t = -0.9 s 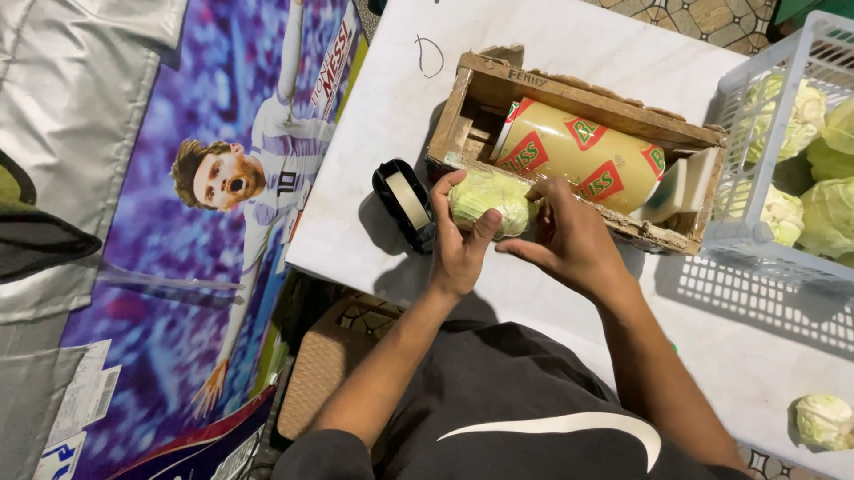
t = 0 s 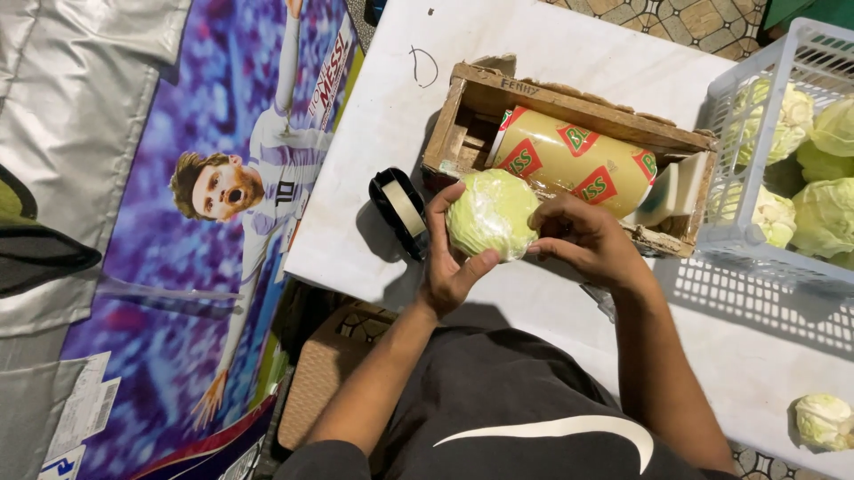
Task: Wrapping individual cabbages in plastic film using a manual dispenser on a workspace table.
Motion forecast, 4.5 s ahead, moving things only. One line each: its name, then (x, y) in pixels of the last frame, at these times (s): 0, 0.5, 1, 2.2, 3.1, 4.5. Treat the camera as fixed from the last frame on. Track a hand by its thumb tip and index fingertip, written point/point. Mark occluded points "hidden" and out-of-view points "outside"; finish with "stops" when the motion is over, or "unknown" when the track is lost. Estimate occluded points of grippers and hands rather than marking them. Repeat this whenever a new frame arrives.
film-wrapped green cabbage: (492, 215) (496, 217) (517, 253) (572, 254) (729, 316) outside
left hand: (492, 255)/(456, 189) (510, 245)/(466, 177) (532, 266)/(513, 214) (538, 256)/(529, 196) (644, 323)/(645, 256) (765, 259)/(743, 249)
right hand: (528, 250)/(529, 222) (530, 248)/(534, 237) (539, 271)/(533, 225) (632, 288)/(634, 213) (676, 334)/(711, 294) outside

